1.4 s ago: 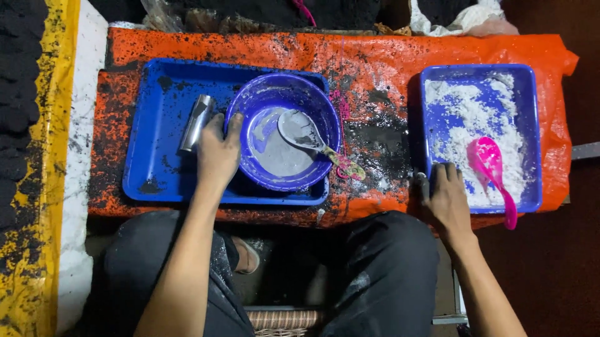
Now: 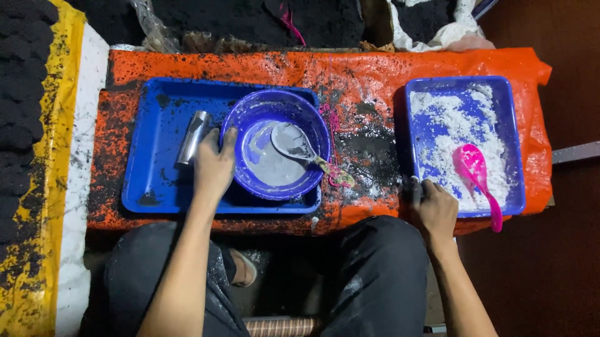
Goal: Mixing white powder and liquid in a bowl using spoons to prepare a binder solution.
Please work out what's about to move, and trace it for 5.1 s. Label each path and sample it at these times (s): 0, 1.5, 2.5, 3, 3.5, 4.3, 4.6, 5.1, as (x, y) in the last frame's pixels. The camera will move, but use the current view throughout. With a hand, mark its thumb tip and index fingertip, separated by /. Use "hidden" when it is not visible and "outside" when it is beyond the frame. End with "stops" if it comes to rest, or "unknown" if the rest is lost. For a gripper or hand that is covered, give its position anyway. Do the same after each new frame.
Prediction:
round purple plastic bowl: (277, 144) (273, 146) (267, 145) (271, 144) (268, 145) stops
left hand: (241, 130)/(230, 135) (230, 129)/(230, 138) stops
right hand: (413, 185)/(422, 194) (380, 117)/(379, 131) (276, 158)/(281, 154) (267, 157)/(272, 152) (273, 155)/(272, 142) (249, 133)/(276, 154) (261, 138)/(277, 146) (275, 155)/(271, 139)

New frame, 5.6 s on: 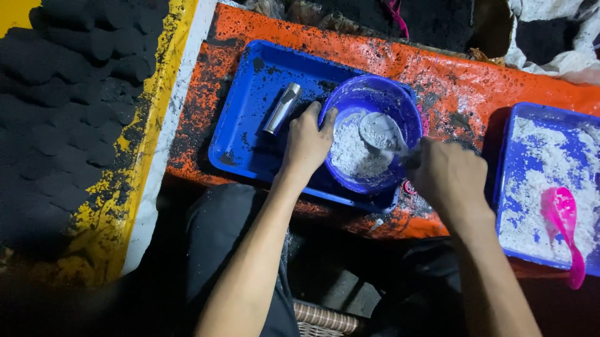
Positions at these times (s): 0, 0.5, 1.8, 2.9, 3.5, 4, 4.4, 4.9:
paste-coated spoon with patterned handle: (396, 144) (378, 145) (409, 115) (377, 132) (369, 176) (366, 133) (377, 169) (368, 134)
right hand: (414, 170)/(422, 155) (405, 174)/(390, 145) (427, 153)/(421, 126) (403, 159)/(388, 137) (393, 221)/(389, 190) (384, 172)/(379, 147) (415, 185)/(395, 166) (390, 161)/(382, 145)

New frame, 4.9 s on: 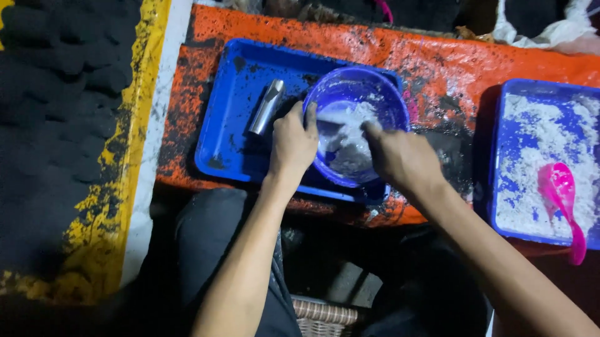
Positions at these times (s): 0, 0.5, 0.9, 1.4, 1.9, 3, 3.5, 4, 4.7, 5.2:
paste-coated spoon with patterned handle: (353, 126) (383, 100) (395, 140) (381, 165) (357, 159) (408, 128) (442, 107) (454, 98) (471, 93) (464, 101)
right hand: (377, 153)/(368, 137) (413, 126)/(402, 116) (411, 170)/(411, 152) (397, 181)/(396, 181) (367, 182)/(367, 173) (437, 156)/(443, 149) (469, 153)/(470, 125) (485, 138)/(488, 115) (493, 126)/(507, 117) (488, 144)/(488, 114)

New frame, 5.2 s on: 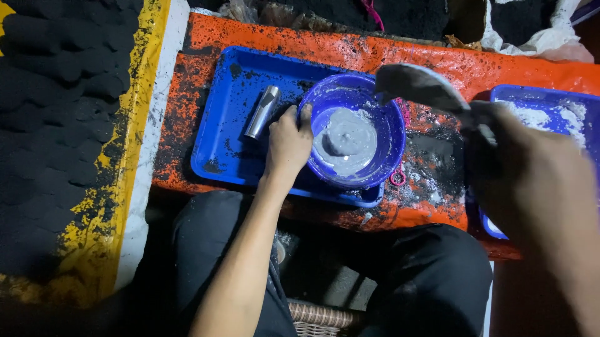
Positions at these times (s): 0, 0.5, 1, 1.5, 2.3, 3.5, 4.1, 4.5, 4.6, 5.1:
paste-coated spoon with patterned handle: (452, 103) (379, 108) (369, 149) (374, 105) (358, 137) (363, 158) (363, 158) (363, 158) (363, 158) (354, 156)
right hand: (474, 144)/(474, 116) (395, 141)/(392, 113) (385, 185)/(381, 159) (395, 133)/(390, 114) (388, 162)/(375, 136) (359, 122)/(360, 112) (354, 129)/(350, 115) (370, 148)/(369, 129) (375, 159)/(376, 144) (367, 159)/(369, 143)

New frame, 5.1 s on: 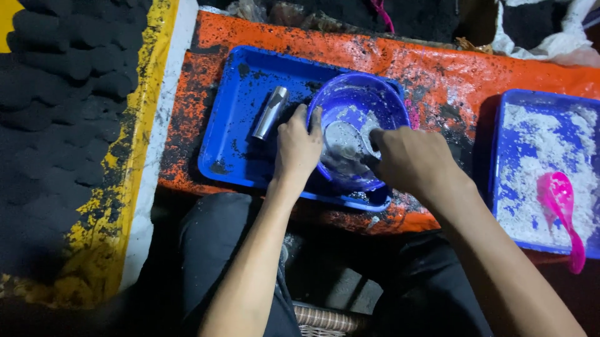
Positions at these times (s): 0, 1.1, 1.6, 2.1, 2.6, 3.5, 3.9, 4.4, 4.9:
round purple plastic bowl: (359, 133) (359, 133) (358, 133) (358, 145) stops
paste-coated spoon with patterned handle: (365, 160) (385, 143) (393, 119) (388, 165) (373, 172) (356, 170) (346, 152) (395, 126) (412, 105)
right hand: (378, 163)/(379, 147) (403, 159)/(402, 137) (415, 144)/(408, 121) (400, 174)/(401, 175) (383, 180)/(387, 189) (364, 183)/(366, 184) (365, 167)/(357, 163) (418, 131)/(420, 125) (447, 128)/(454, 111)

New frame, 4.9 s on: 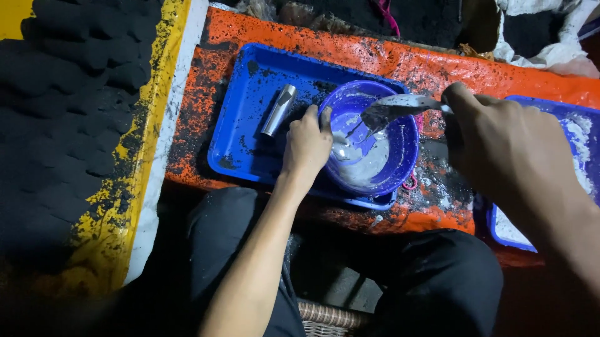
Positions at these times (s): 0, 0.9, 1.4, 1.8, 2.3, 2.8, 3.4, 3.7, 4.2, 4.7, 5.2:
paste-coated spoon with patterned handle: (427, 104) (436, 105) (450, 105) (446, 103) (389, 125) (364, 167) (354, 153) (378, 103) (393, 148) (379, 167) (366, 174)
left hand: (329, 108)/(325, 122) (332, 106)/(326, 117) (331, 106)/(320, 109) (333, 105)/(328, 120) (335, 109)/(328, 110) (333, 114)/(327, 116) (332, 112)/(325, 113) (332, 111)/(329, 115) (330, 114)/(326, 119) (330, 111)/(325, 115) (331, 111)/(325, 120)
right hand: (459, 127)/(467, 112) (475, 133)/(483, 118) (485, 135)/(487, 110) (476, 131)/(485, 109) (400, 142)/(397, 134) (382, 177)/(375, 162) (381, 156)/(368, 151) (401, 115)/(389, 107) (414, 164)/(413, 162) (389, 183)/(397, 188) (376, 186)/(385, 190)

